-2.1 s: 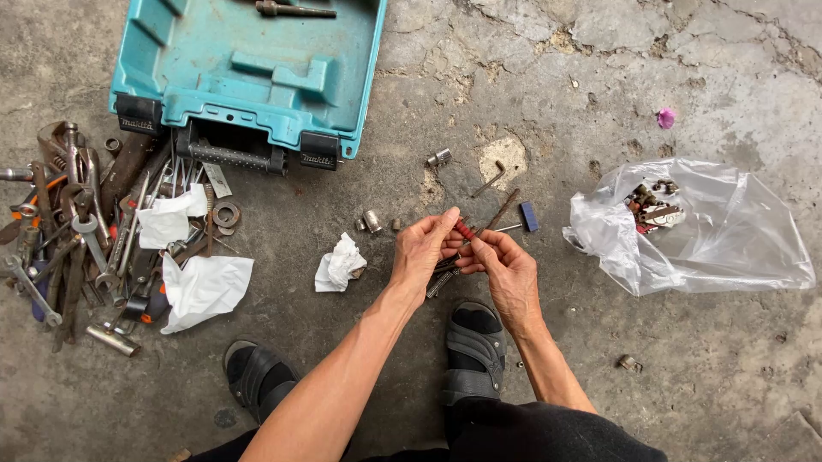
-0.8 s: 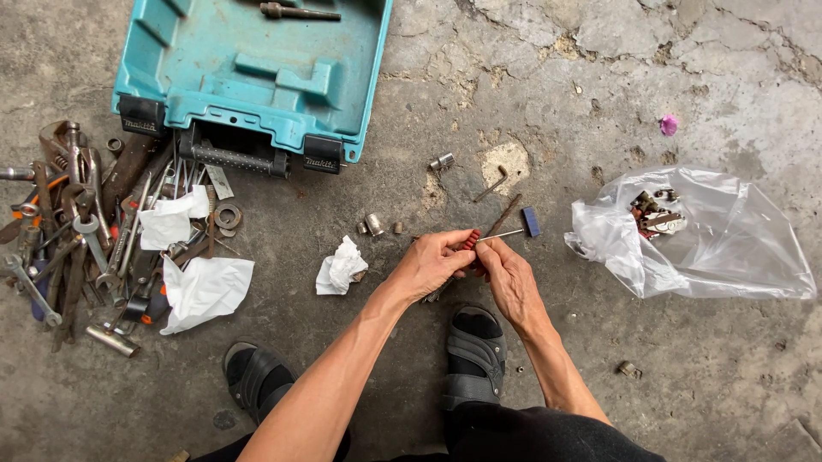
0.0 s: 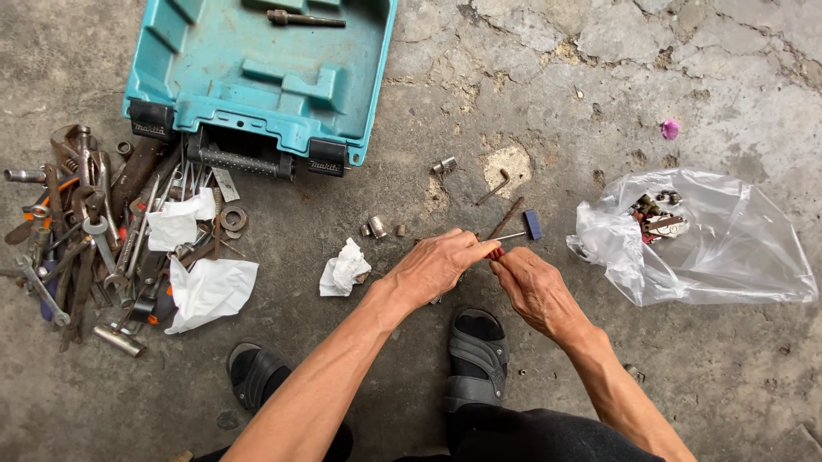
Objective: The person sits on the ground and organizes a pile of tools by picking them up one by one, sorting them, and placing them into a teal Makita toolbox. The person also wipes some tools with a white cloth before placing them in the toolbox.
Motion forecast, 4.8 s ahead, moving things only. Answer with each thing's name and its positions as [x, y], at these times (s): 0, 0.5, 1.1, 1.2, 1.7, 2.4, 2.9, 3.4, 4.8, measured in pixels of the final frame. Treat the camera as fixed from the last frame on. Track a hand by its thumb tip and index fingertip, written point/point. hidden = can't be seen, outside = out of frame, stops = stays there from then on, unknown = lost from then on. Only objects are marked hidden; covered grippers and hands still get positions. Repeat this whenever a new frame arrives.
red bit holder: [495, 253] hidden hidden hidden hidden [428, 211] [433, 206] [405, 205] [408, 214]
left hand: [470, 254]/[501, 241] [492, 249]/[482, 261] [469, 247]/[465, 262] [469, 250]/[462, 262] [409, 199]/[412, 212] [422, 212]/[427, 213] [434, 210]/[441, 217] [398, 207]/[406, 217] [405, 201]/[407, 197]
right hand: [495, 267]/[499, 276] [484, 272]/[487, 283] [463, 270]/[469, 280] [459, 271]/[471, 282] [474, 264]/[479, 274] [416, 238]/[427, 246] [429, 235]/[437, 249] [493, 227]/[499, 231] [465, 188]/[463, 182]

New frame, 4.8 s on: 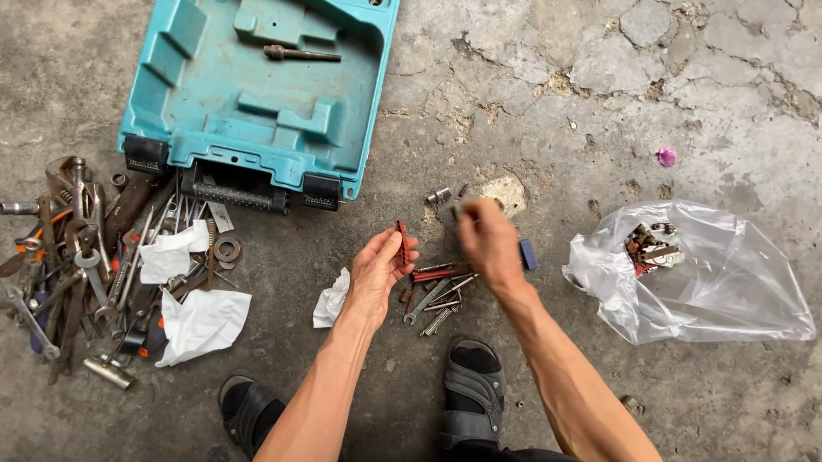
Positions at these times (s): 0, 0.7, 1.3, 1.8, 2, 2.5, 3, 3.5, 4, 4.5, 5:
red bit holder: [403, 244] [419, 216] hidden hidden hidden [427, 232] [427, 214] stops
red-handled slim tool: [438, 273] [438, 273] [438, 273] [438, 273] [438, 273] [438, 273] [438, 273] [455, 263] [505, 273] [488, 270] [484, 272]
long thin steel rod: [493, 272] [493, 272] [493, 272] [493, 272] [493, 272] [474, 259] [442, 262] [441, 250] [506, 237] [471, 246] [475, 243]
brownish metal rod: [435, 267] [435, 267] [435, 267] [435, 267] [435, 267] [435, 267] [435, 267] [430, 256] [441, 252] [440, 237] [433, 248]
left hand: [400, 234]/[402, 229] [448, 212]/[441, 215] [477, 190]/[469, 191] [670, 282]/[659, 261] [480, 249]/[480, 257] [419, 214]/[421, 191] [373, 249]/[369, 244] [414, 282]/[415, 263] [420, 267]/[419, 254] [431, 247]/[428, 235] [423, 228]/[428, 215]
right hand: [460, 220]/[458, 214] [517, 203]/[516, 207] [469, 224]/[469, 223] [707, 275]/[726, 256] [589, 308]/[584, 305] [496, 286]/[495, 274] [458, 283]/[458, 273] [468, 281]/[471, 272] [506, 293]/[494, 269] [490, 273]/[477, 270] [488, 279]/[477, 268]

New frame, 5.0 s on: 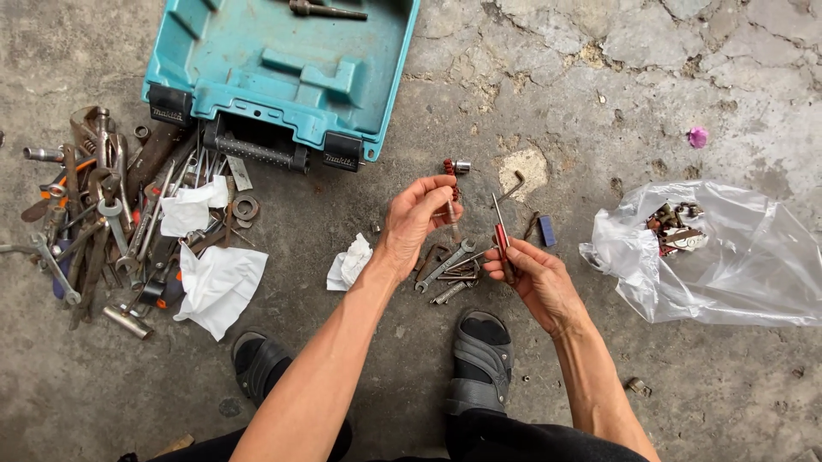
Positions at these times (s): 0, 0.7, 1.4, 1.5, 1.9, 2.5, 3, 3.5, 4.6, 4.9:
red-handled slim tool: [503, 246] hidden hidden hidden [414, 217] [417, 225] [426, 231] [450, 248] [428, 239] [443, 248]
long thin steel rod: [497, 214] [487, 223] [476, 208] [461, 211] [425, 208] [429, 222] [436, 230] [462, 242] [435, 239] [450, 247]
brownish metal rod: [453, 218] [457, 263] [447, 247] [446, 243] [424, 242] [426, 249] [434, 259] hidden hidden hidden
short silver hex key: [459, 277] [459, 277] [459, 277] [459, 277] [459, 277] [459, 277] [492, 268] [485, 254] [442, 246] [454, 259]
slim steel bit: [470, 259] [470, 259] [470, 259] [470, 259] [470, 259] [470, 259] [470, 259] hidden [498, 262] [506, 263]
left hand: [448, 194]/[452, 182] [488, 218]/[487, 216] [448, 210]/[452, 209] [444, 199]/[453, 205] [432, 201]/[433, 196] [436, 217]/[437, 208] [449, 231]/[447, 220] [479, 245]/[477, 244] [452, 237]/[448, 235] [466, 253]/[468, 246]
right hand: [509, 252]/[497, 241] [487, 244]/[466, 235] [479, 242]/[475, 243] [476, 251]/[474, 247] [476, 282]/[473, 264] [487, 280]/[491, 278] [502, 281]/[504, 279] [491, 267]/[490, 270] [503, 286]/[511, 282] [500, 282]/[507, 281]

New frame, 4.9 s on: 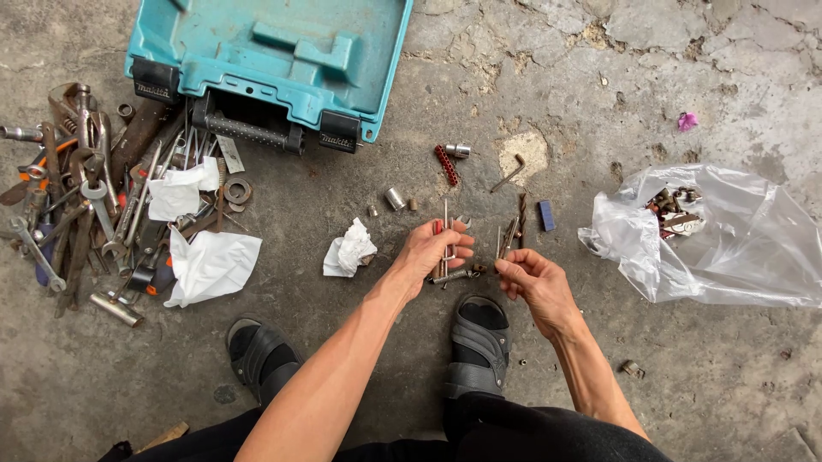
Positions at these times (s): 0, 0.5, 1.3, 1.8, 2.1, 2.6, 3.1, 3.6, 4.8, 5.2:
red-handled slim tool: [438, 231] [453, 234] [419, 216] [427, 223] [424, 220] [420, 221] [426, 226] [428, 226] [406, 206] [403, 209]
long thin steel rod: [446, 228] [464, 224] [426, 215] [434, 221] [432, 219] [428, 218] [434, 225] [437, 226] [414, 205] [411, 208]
short silver hex key: [452, 239] [477, 222] [439, 213] [449, 221] [448, 220] [439, 221] [446, 229] [449, 228] [429, 209] [422, 210]
metal spring with bolt: [450, 276] [450, 276] [450, 276] [450, 276] [450, 276] [450, 276] [450, 276] [450, 276] [450, 276] [459, 261]
slim steel bit: [505, 241] [470, 235] [433, 218] [443, 225] [440, 224] hidden hidden hidden hidden hidden
small rusty metal fitting: [478, 269] [478, 269] [478, 269] [478, 269] [478, 269] [478, 269] [480, 262] [497, 251] hidden hidden
left hand: [462, 235]/[464, 228] [488, 235]/[485, 230] [446, 211]/[447, 208] [452, 219]/[451, 219] [449, 219]/[449, 214] [448, 215]/[445, 217] [455, 224]/[450, 227] [456, 223]/[451, 226] [434, 199]/[434, 200] [432, 201]/[431, 203]
right hand: [496, 264]/[502, 264] [471, 254]/[472, 253] [503, 252]/[510, 251] [683, 259]/[684, 263] [552, 258]/[547, 251] [515, 248]/[521, 242] [482, 271]/[483, 256] [494, 262]/[505, 249] [477, 285]/[477, 268] [470, 275]/[477, 269]

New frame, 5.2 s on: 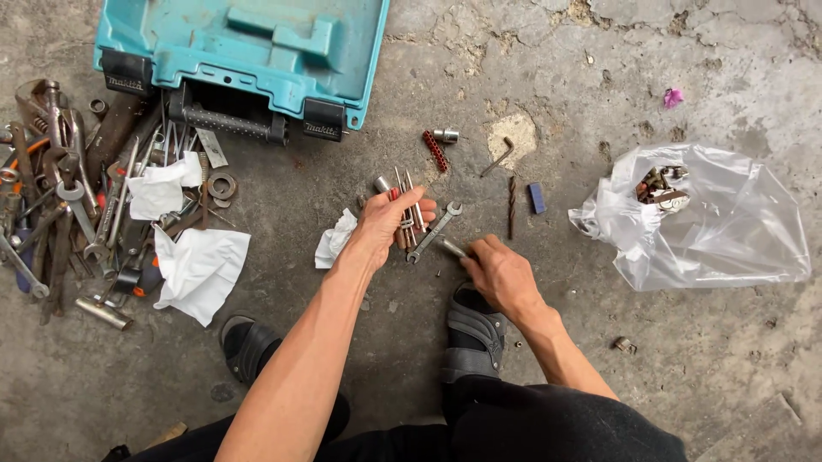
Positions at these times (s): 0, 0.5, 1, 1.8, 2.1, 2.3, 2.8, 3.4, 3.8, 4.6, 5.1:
red-handled slim tool: [394, 199] [411, 206] [403, 204] [349, 175] [384, 188] [393, 183] [355, 201] [366, 229] [325, 215] [361, 207] [411, 201]
long thin steel rod: [403, 198] [420, 206] [411, 204] [357, 174] [393, 187] [402, 184] [364, 197] [340, 198] [324, 199] [367, 188] [422, 185]
short silver hex key: [415, 199] [432, 210] [423, 206] [370, 174] [405, 190] [415, 188] [375, 200] hidden hidden hidden hidden
metal spring with bolt: [453, 249] [554, 228] hidden hidden hidden hidden hidden hidden hidden hidden hidden
small rusty socket: [403, 193] [403, 193] [403, 193] [403, 193] [403, 193] [403, 193] [403, 193] [403, 193] [398, 199] [435, 198] [465, 197]
left hand: [423, 189]/[423, 192] [441, 201]/[439, 204] [432, 198]/[429, 202] [374, 162]/[379, 162] [410, 183]/[414, 180] [419, 178]/[425, 177] [386, 199]/[380, 205] [395, 224]/[386, 233] [352, 209]/[345, 212] [403, 207]/[396, 197] [464, 208]/[458, 192]
right hand: [464, 262]/[472, 256] [544, 250]/[538, 244] [686, 226]/[680, 218] [437, 274]/[441, 269] [571, 245]/[573, 234] [711, 232]/[719, 217] [431, 233]/[440, 217] [424, 191]/[425, 191] [392, 204]/[403, 198] [426, 210]/[423, 200] [480, 203]/[476, 190]

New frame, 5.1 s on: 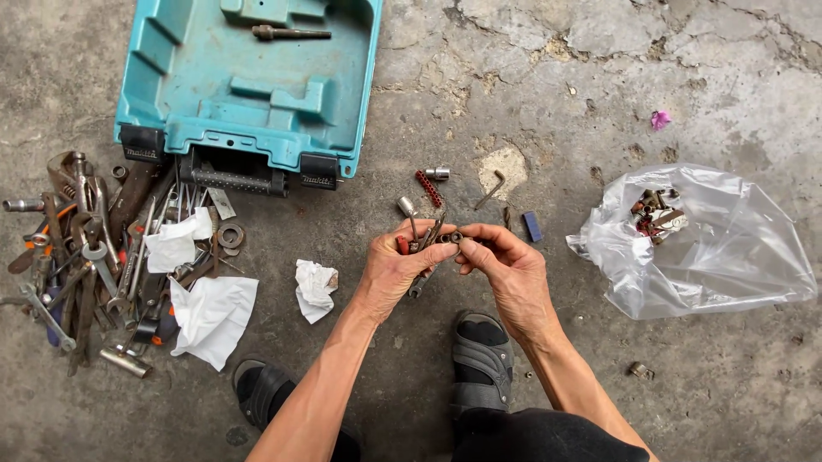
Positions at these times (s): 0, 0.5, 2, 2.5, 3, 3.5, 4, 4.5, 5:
red-handled slim tool: [403, 245] [424, 248] [409, 247] [409, 243] [423, 250] [414, 240] [412, 241] [412, 241] [417, 247]
long thin steel rod: [412, 228] [438, 227] [419, 234] [418, 233] [433, 237] [425, 230] [423, 230] [423, 230] [427, 236]
small rusty socket: [455, 237] [467, 235] [474, 247] [481, 243] [476, 248] [472, 253] [478, 254] [485, 252] [484, 249]
left hand: [453, 249]/[448, 233] [464, 248]/[456, 227] [442, 234]/[446, 230] [444, 234]/[446, 228] [461, 240]/[459, 239] [451, 228]/[451, 225] [449, 227]/[449, 225] [448, 226]/[447, 224] [453, 232]/[453, 231]
right hand: [468, 244]/[464, 230] [474, 236]/[468, 234] [480, 253]/[473, 235] [491, 242]/[482, 232] [470, 249]/[461, 247] [479, 258]/[464, 241] [488, 250]/[469, 238] [477, 262]/[499, 219] [477, 259]/[501, 214]

